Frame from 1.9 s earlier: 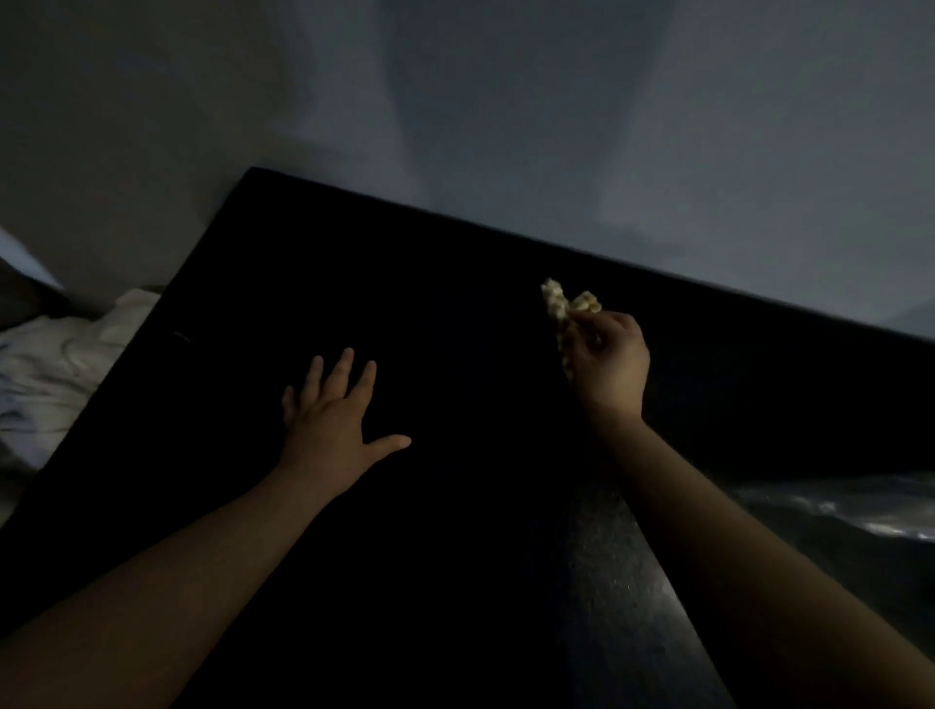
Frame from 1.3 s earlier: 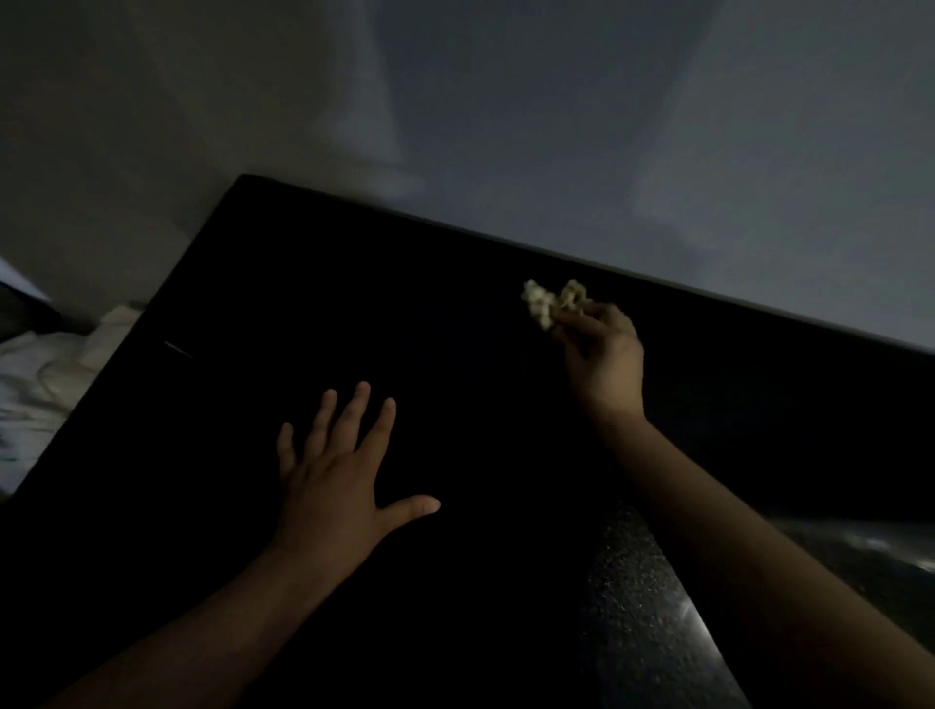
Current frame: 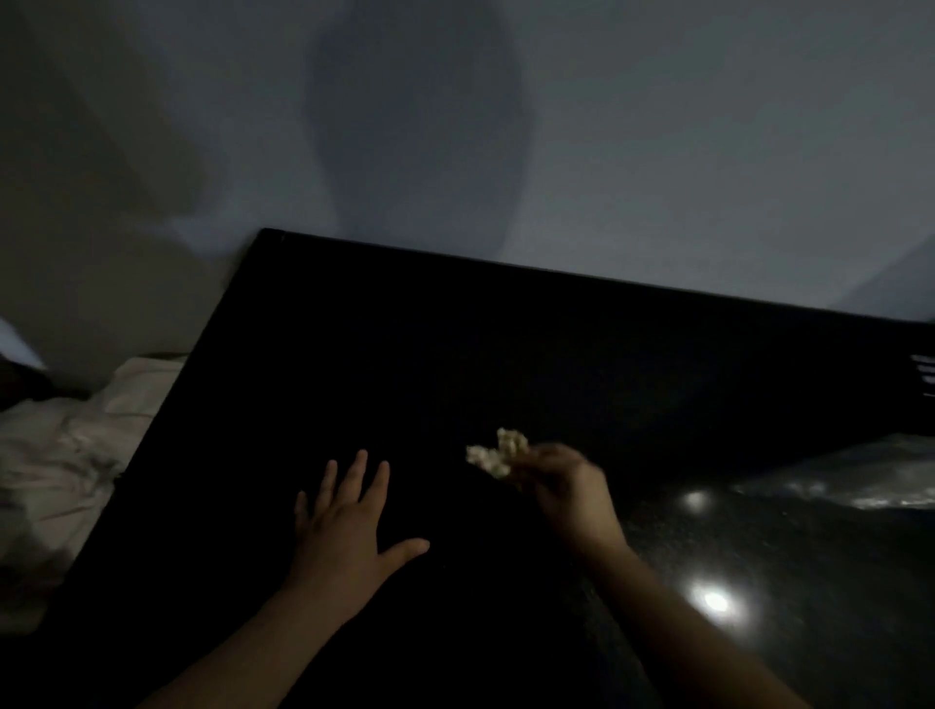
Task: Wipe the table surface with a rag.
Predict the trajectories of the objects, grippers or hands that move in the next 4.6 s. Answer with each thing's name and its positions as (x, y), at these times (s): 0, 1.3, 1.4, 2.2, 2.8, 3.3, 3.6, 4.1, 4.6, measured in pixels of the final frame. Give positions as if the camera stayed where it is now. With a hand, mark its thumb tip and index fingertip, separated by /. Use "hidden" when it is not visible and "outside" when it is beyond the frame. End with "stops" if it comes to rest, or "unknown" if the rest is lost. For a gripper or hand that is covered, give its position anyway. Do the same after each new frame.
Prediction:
small yellow checkered rag: (498, 455) (518, 529) (524, 517) outside outside (446, 574) (493, 394) (508, 256) (459, 304)
left hand: (427, 531)/(385, 448) (405, 589)/(359, 476) (404, 591)/(359, 476) outside/(312, 602) outside/(301, 619) (290, 665)/(282, 571) (341, 504)/(323, 439) (405, 401)/(368, 332) (399, 380)/(371, 329)
right hand: (517, 478)/(502, 460) (528, 580)/(528, 548) (523, 564)/(523, 535) outside outside (460, 624)/(464, 586) (507, 424)/(507, 396) (508, 269)/(511, 260) (473, 331)/(461, 313)

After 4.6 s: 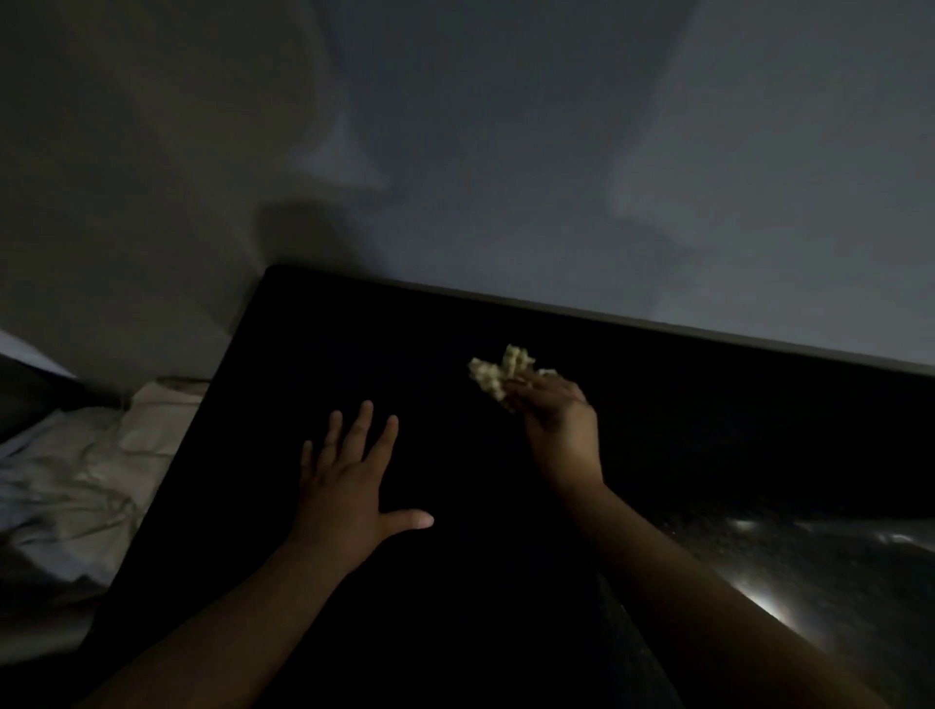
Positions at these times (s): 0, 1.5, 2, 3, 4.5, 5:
small yellow checkered rag: (504, 373) (547, 391) (538, 439) (434, 690) outside outside
left hand: (427, 518)/(395, 407) (441, 522)/(392, 406) (390, 642)/(372, 494) outside/(307, 591) outside outside/(179, 685)
right hand: (519, 407)/(505, 386) (542, 423)/(535, 401) (543, 476)/(538, 447) outside outside outside

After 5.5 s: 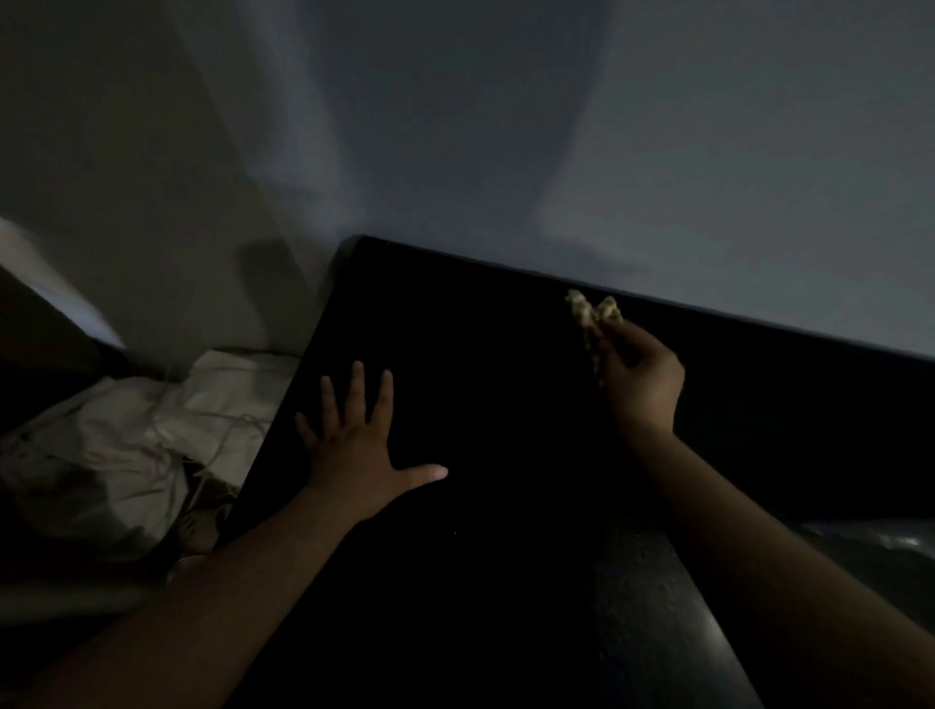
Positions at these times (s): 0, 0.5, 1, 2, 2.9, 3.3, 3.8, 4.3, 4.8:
small yellow checkered rag: (593, 316) (530, 307) (508, 320) (518, 387) (503, 459) (437, 556) (423, 637) (432, 698) outside
left hand: (447, 473)/(387, 371) (445, 459)/(381, 357) (443, 460)/(383, 361) (444, 459)/(382, 359) (348, 600)/(339, 464) (355, 601)/(348, 466) (357, 592)/(344, 474) outside/(293, 598) outside/(293, 596)
right hand: (596, 339)/(599, 320) (534, 342)/(529, 325) (513, 355)/(506, 333) (518, 427)/(510, 396) (505, 504)/(498, 465) (444, 614)/(428, 581) (425, 701)/(416, 663) outside outside

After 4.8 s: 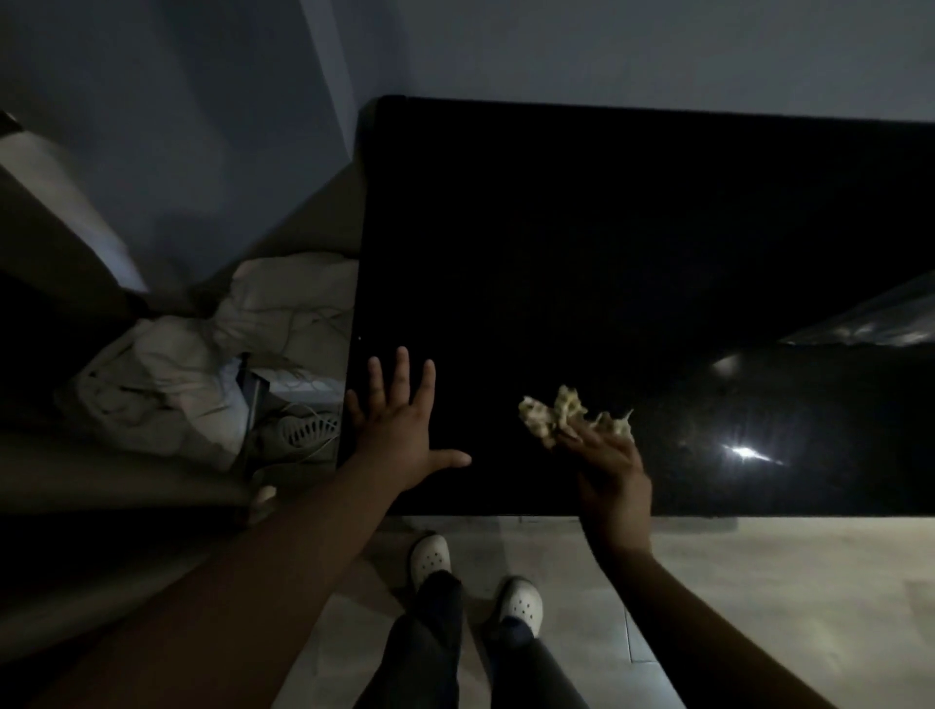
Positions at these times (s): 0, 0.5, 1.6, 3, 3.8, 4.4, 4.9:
small yellow checkered rag: (561, 418) (532, 517) (511, 245) (502, 100) (501, 179) (486, 233) (493, 251)
left hand: (471, 456)/(429, 356) (463, 457)/(421, 371) (394, 310)/(352, 289) (411, 246)/(361, 240) (410, 243)/(360, 238) (411, 249)/(358, 239) (395, 277)/(372, 282)
right hand: (568, 461)/(564, 425) (538, 551)/(535, 528) (528, 272)/(524, 247) (519, 112)/(514, 101) (509, 215)/(493, 191) (492, 271)/(476, 240) (497, 292)/(484, 258)

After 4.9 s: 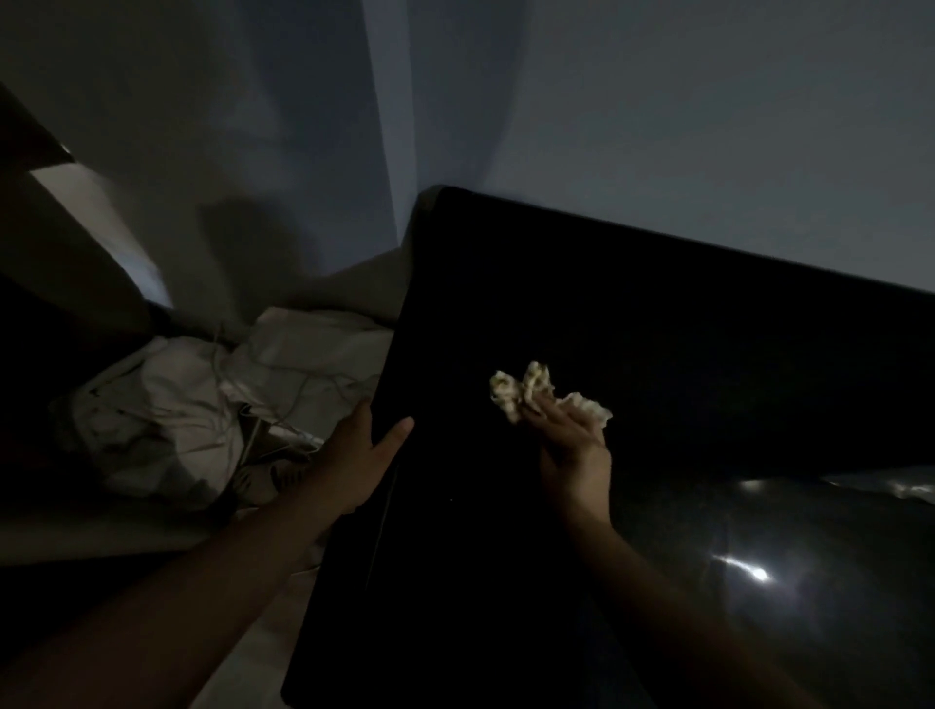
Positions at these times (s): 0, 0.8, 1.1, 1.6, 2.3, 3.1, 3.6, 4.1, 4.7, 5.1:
small yellow checkered rag: (533, 395) (503, 521) (538, 483) (530, 529) (503, 659) (552, 514) (539, 264) (524, 205) (491, 191) (500, 226)
left hand: (416, 412)/(392, 392) (395, 486)/(369, 431) (370, 557)/(357, 499) (374, 555)/(359, 503) (374, 556)/(357, 504) (373, 496)/(366, 471) (423, 348)/(402, 337) (420, 354)/(409, 328) (423, 353)/(412, 324) (433, 346)/(415, 324)
right hand: (529, 441)/(522, 404) (509, 566)/(503, 532) (530, 533)/(527, 495) (533, 585)/(531, 548) outside/(489, 688) (565, 558)/(568, 526) (548, 282)/(549, 269) (523, 226)/(520, 213) (492, 209)/(491, 194) (507, 243)/(505, 230)

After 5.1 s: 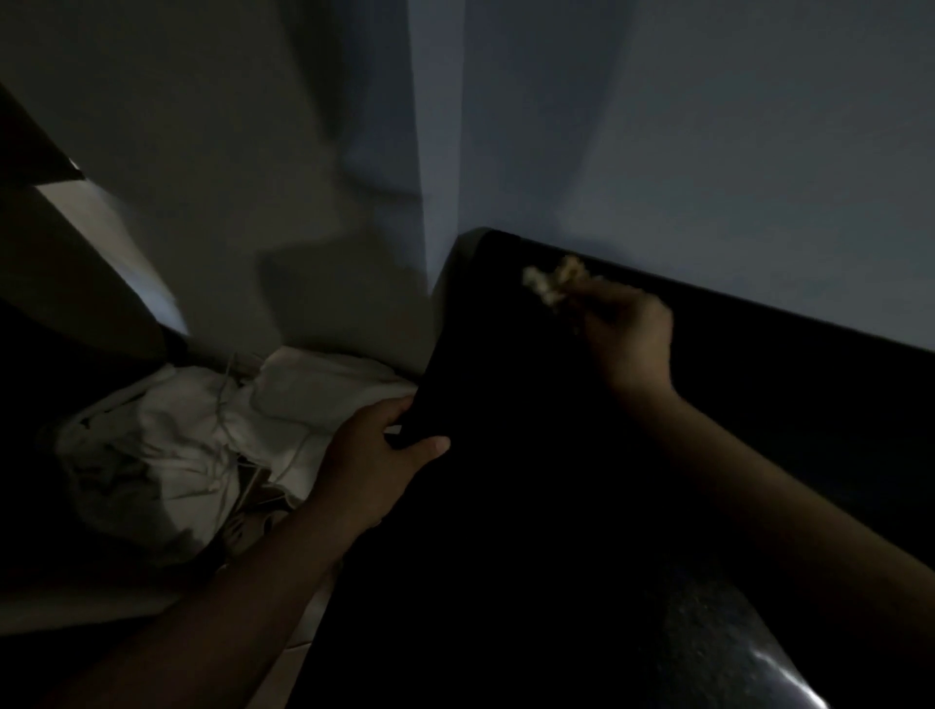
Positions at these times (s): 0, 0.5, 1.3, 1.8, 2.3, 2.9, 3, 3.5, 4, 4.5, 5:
small yellow checkered rag: (557, 281) (522, 381) (484, 364) (576, 355) (531, 331) (471, 383) (463, 408) (564, 433) (571, 462) (505, 440) (464, 551)
left hand: (459, 437)/(438, 398) (453, 435)/(433, 400) (441, 432)/(432, 400) (443, 431)/(432, 398) (441, 429)/(431, 397) (412, 518)/(400, 471) (415, 520)/(401, 467) (402, 532)/(401, 473) (399, 536)/(405, 477) (357, 573)/(367, 543) (330, 617)/(342, 589)
right hand: (565, 303)/(563, 286) (545, 398)/(541, 368) (494, 399)/(487, 386) (571, 400)/(566, 372) (541, 361)/(542, 339) (476, 414)/(470, 397) (473, 451)/(462, 433) (558, 487)/(552, 454) (566, 515)/(560, 480) (506, 477)/(502, 448) (496, 590)/(465, 585)

